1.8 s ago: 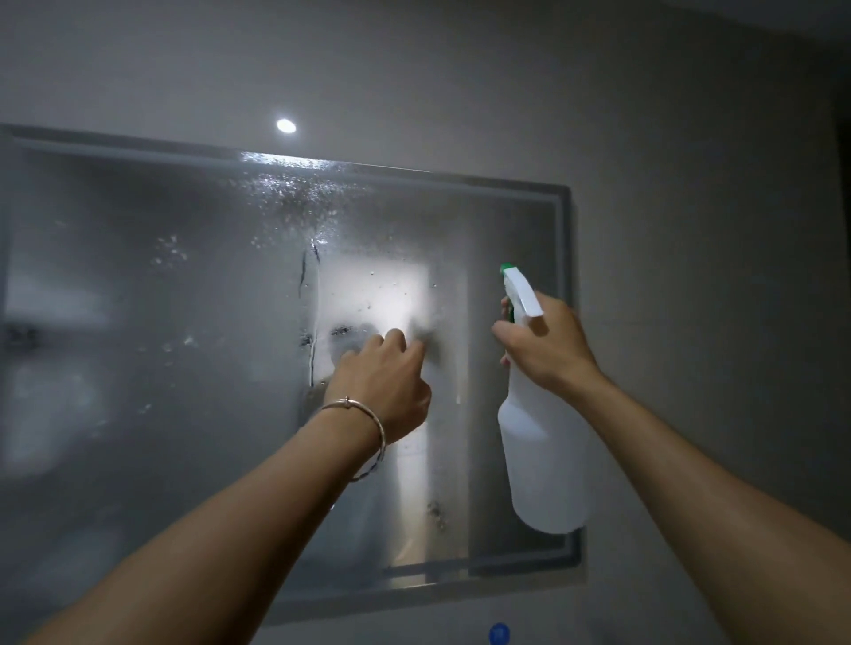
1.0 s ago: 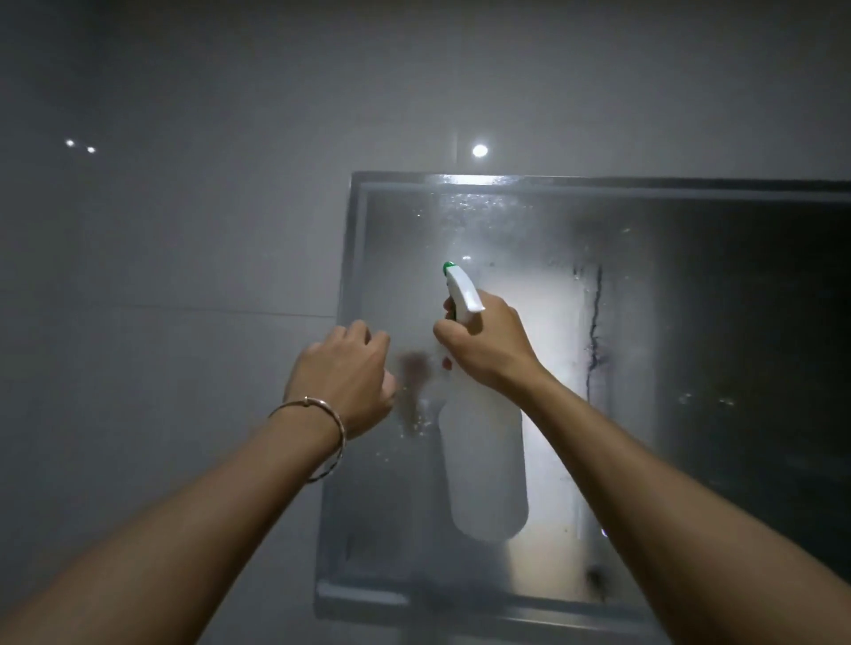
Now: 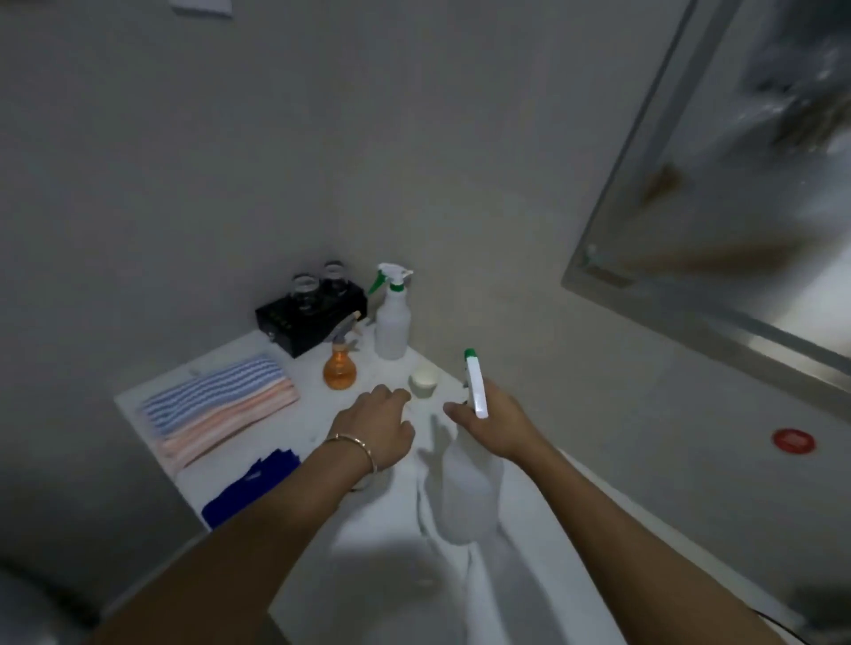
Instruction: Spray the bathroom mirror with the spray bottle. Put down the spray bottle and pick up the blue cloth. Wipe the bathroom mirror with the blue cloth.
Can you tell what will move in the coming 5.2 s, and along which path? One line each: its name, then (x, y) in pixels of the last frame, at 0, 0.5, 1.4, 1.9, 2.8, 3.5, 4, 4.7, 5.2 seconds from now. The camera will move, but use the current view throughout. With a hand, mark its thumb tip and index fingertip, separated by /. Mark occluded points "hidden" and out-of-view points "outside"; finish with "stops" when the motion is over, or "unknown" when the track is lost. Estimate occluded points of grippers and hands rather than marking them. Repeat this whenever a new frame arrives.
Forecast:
white spray bottle with green nozzle: (471, 465) (370, 417) (366, 391) (366, 391) (366, 391) (366, 391) hidden hidden hidden
blue cloth: (253, 491) (253, 491) (248, 465) (250, 456) (510, 405) (622, 417) (621, 250) (638, 210) (636, 213)
left hand: (410, 417)/(408, 387) (352, 404)/(347, 382) (280, 542)/(281, 528) (271, 503)/(282, 489) (518, 425)/(518, 385) (563, 377)/(561, 375) (597, 236)/(598, 234) (590, 236)/(625, 192) (596, 248)/(634, 200)
right hand: (445, 402)/(462, 391) (356, 380)/(373, 375) (314, 514)/(309, 506) (307, 525)/(308, 500) (526, 393)/(528, 384) (631, 414)/(625, 407) (675, 271)/(671, 264) (657, 271)/(689, 207) (611, 280)/(666, 220)

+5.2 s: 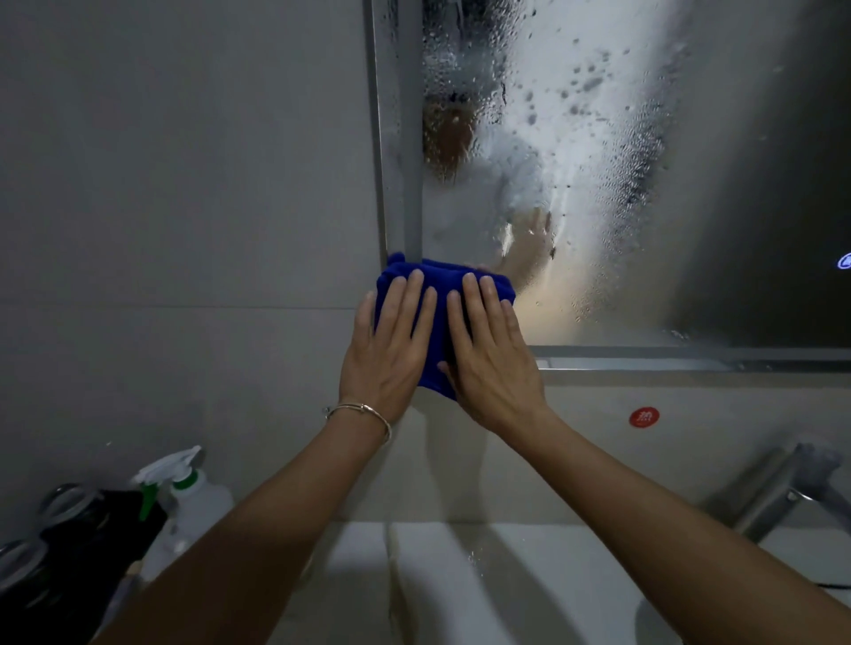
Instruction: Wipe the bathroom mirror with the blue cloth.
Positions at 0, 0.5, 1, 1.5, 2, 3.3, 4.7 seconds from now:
blue cloth: (440, 327) (438, 329) (435, 326) (431, 337) (432, 335) (438, 279) (436, 190)
left hand: (407, 339)/(420, 282) (398, 336)/(421, 287) (421, 367)/(424, 294) (413, 362)/(420, 304) (421, 353)/(419, 301) (432, 285)/(426, 221) (426, 199)/(413, 120)
right hand: (441, 366)/(461, 289) (453, 360)/(456, 287) (431, 369)/(446, 301) (411, 376)/(437, 312) (431, 349)/(442, 306) (437, 277)/(445, 225) (441, 176)/(443, 116)

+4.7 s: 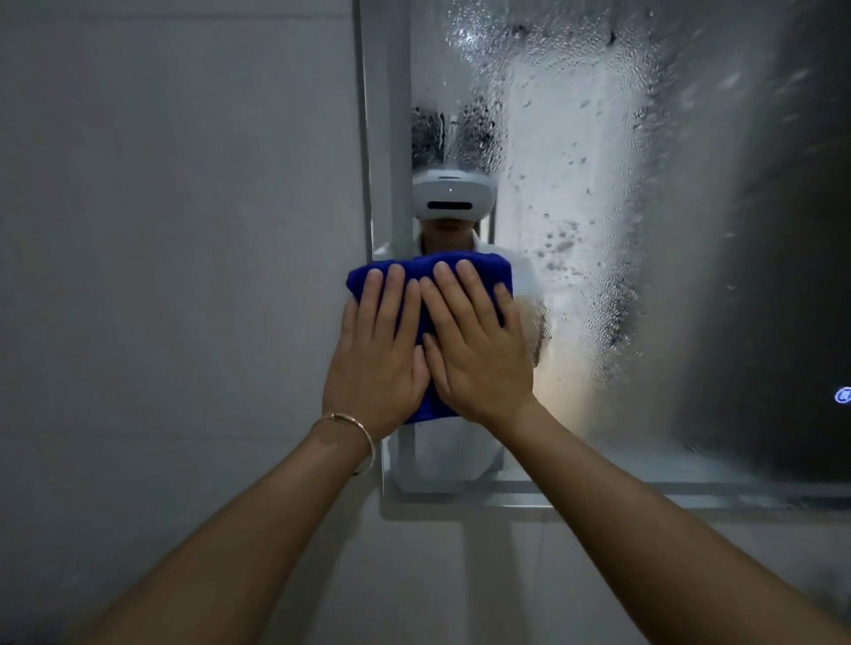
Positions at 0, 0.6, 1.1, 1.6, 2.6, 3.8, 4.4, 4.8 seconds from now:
blue cloth: (425, 334) (575, 268) (489, 283) (624, 258) (525, 355) (528, 478) (640, 416) (616, 393)
left hand: (416, 340)/(404, 274) (559, 269)/(555, 199) (482, 291)/(464, 214) (618, 267)/(605, 192) (517, 364)/(508, 299) (516, 500)/(510, 455) (624, 439)/(632, 360) (600, 425)/(607, 345)
right hand: (430, 323)/(432, 271) (580, 254)/(594, 195) (495, 271)/(497, 213) (637, 249)/(641, 190) (531, 345)/(533, 294) (534, 496)/(535, 465) (640, 420)/(651, 362) (614, 398)/(626, 341)

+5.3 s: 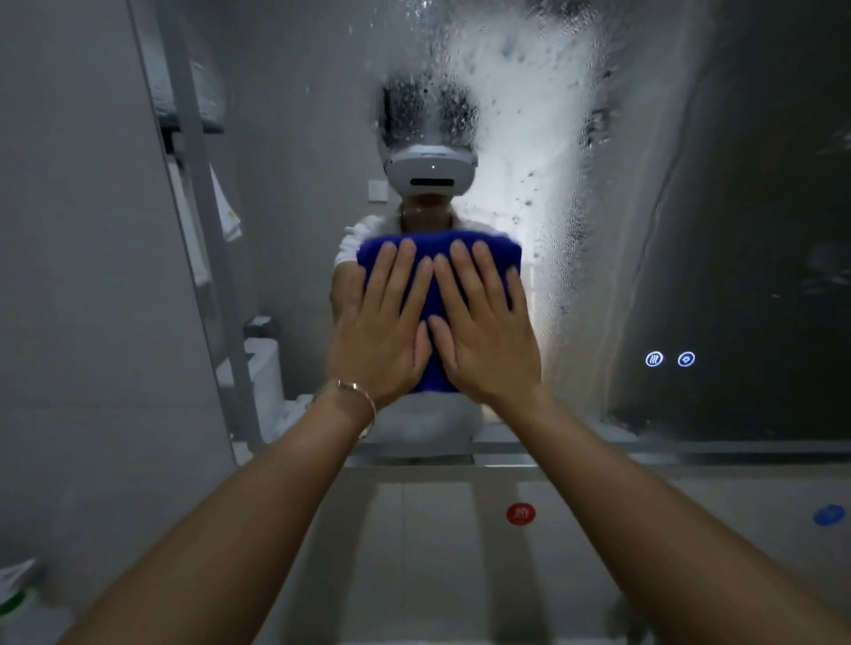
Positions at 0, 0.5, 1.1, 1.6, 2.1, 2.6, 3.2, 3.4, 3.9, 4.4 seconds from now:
blue cloth: (433, 310) (424, 235) (430, 228) (427, 250) (425, 253) (426, 253) (586, 222) (655, 235) (579, 216) (552, 235)
left hand: (421, 317)/(415, 253) (411, 239)/(407, 163) (417, 236)/(412, 159) (413, 260)/(408, 186) (413, 265)/(405, 192) (419, 259)/(409, 186) (576, 226)/(577, 151) (640, 242)/(642, 171) (563, 221)/(574, 144) (548, 241)/(538, 164)
right hand: (438, 311)/(448, 254) (428, 227)/(439, 161) (436, 217)/(444, 155) (434, 241)/(440, 180) (434, 246)/(438, 183) (435, 245)/(437, 183) (596, 216)/(608, 149) (663, 229)/(684, 165) (579, 216)/(600, 143) (566, 231)/(565, 170)

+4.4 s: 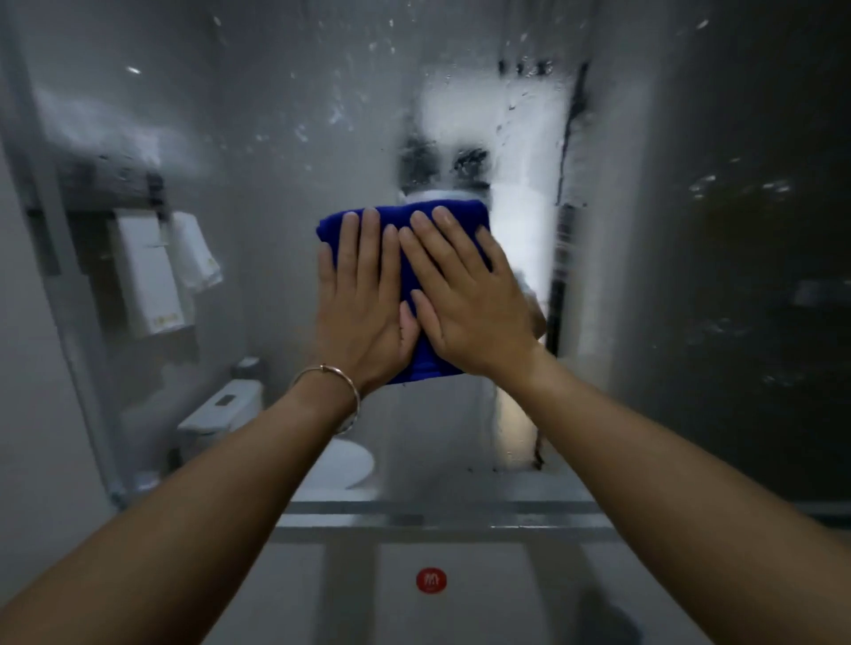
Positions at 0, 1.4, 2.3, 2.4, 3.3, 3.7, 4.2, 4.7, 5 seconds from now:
blue cloth: (406, 289) (408, 476) (520, 502) (483, 518) (661, 461) (648, 471) (609, 473) (621, 501) (629, 406)
left hand: (404, 294)/(383, 221) (408, 485)/(395, 428) (501, 515)/(505, 464) (466, 536)/(471, 485) (649, 467)/(640, 409) (638, 482)/(627, 424) (604, 490)/(591, 432) (611, 516)/(600, 458) (626, 411)/(604, 352)
right hand: (418, 285)/(412, 226) (414, 485)/(417, 436) (518, 508)/(526, 462) (486, 535)/(491, 481) (658, 462)/(669, 411) (645, 480)/(651, 426) (610, 480)/(611, 424) (624, 512)/(624, 457) (633, 408)/(629, 356)

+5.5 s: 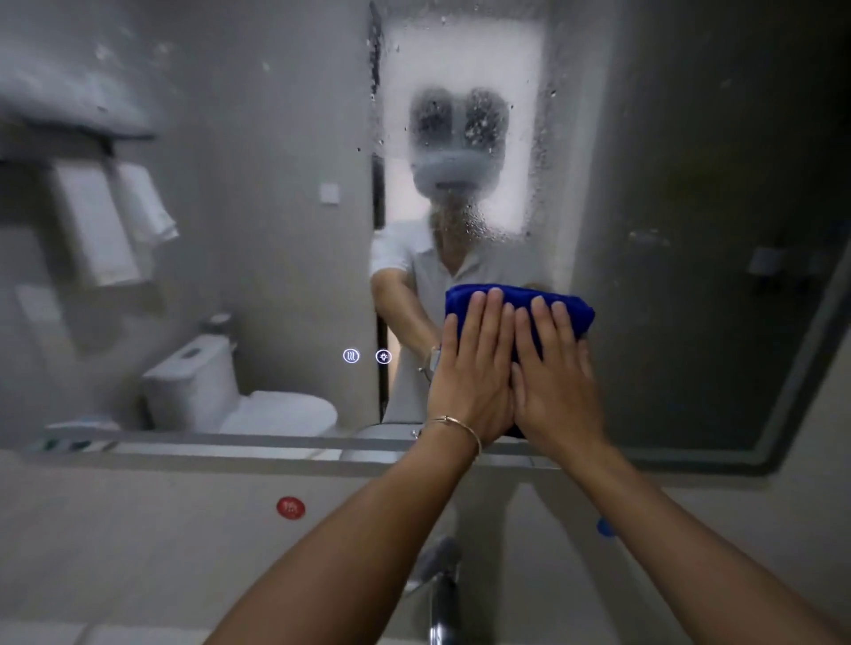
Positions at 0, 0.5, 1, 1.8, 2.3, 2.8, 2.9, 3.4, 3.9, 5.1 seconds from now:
blue cloth: (515, 356) (395, 251) (448, 238) (515, 394) (349, 444) (281, 426) (279, 425) (396, 433) (642, 447) (724, 406)
left hand: (511, 358)/(501, 300) (385, 257)/(376, 182) (444, 245)/(430, 165) (504, 408)/(500, 354) (346, 470)/(330, 411) (264, 460)/(253, 404) (261, 465)/(253, 406) (379, 468)/(378, 418) (622, 475)/(634, 428) (701, 426)/(717, 363)
right hand: (513, 358)/(529, 301) (390, 246)/(409, 180) (458, 230)/(459, 170) (513, 395)/(527, 348) (346, 458)/(349, 401) (293, 457)/(266, 399) (298, 456)/(268, 400) (415, 455)/(396, 417) (649, 466)/(654, 429) (706, 415)/(739, 352)

